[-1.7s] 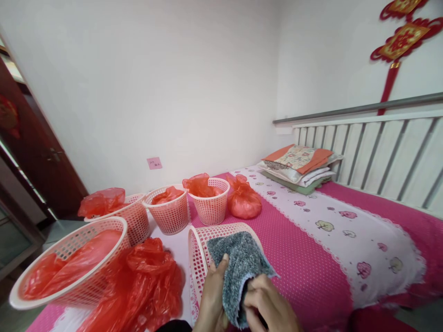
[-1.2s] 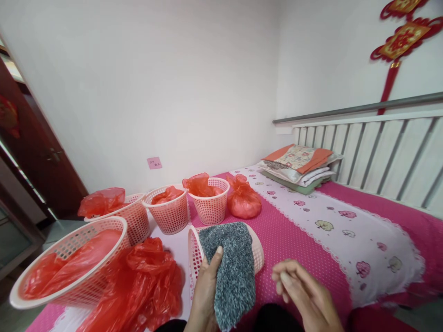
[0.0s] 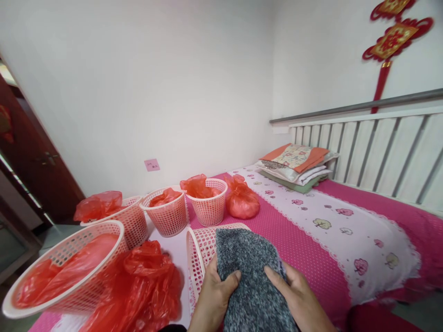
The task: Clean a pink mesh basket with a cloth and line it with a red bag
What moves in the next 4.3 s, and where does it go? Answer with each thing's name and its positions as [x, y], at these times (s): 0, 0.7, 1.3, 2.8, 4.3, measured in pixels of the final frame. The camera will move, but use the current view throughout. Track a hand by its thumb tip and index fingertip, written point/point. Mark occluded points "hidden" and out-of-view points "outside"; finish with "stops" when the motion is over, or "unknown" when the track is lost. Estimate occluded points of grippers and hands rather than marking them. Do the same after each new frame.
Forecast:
grey speckled cloth: [252, 279] [246, 285] [257, 296] [281, 274] [249, 232]
pink mesh basket: [208, 254] [208, 254] [208, 254] [221, 265] [215, 266]
left hand: [245, 269]/[239, 254] [231, 267]/[233, 257] [251, 289]/[256, 279] [214, 267]/[213, 259] [208, 264]/[208, 259]
right hand: [265, 265]/[256, 256] [267, 271]/[261, 255] [272, 279]/[284, 289] [280, 260]/[280, 257] [245, 233]/[243, 230]

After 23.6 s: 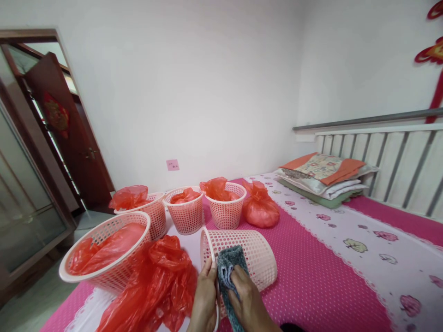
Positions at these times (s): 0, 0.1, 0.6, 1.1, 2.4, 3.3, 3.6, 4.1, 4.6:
grey speckled cloth: [229, 275] [230, 277] [254, 281] [276, 278] [275, 256] [237, 241] [221, 240] [221, 245] [224, 252]
left hand: [217, 263]/[219, 252] [219, 263]/[219, 252] [223, 260]/[221, 250] [225, 267]/[224, 268] [222, 260]/[221, 253] [223, 260]/[221, 252] [224, 262]/[222, 253] [221, 260]/[221, 253] [218, 261]/[218, 254]
right hand: [230, 288]/[220, 279] [231, 290]/[223, 282] [252, 263]/[247, 259] [275, 259]/[272, 250] [274, 246]/[270, 243] [235, 230]/[232, 229] [221, 230]/[217, 223] [219, 242]/[214, 236] [225, 260]/[217, 254]

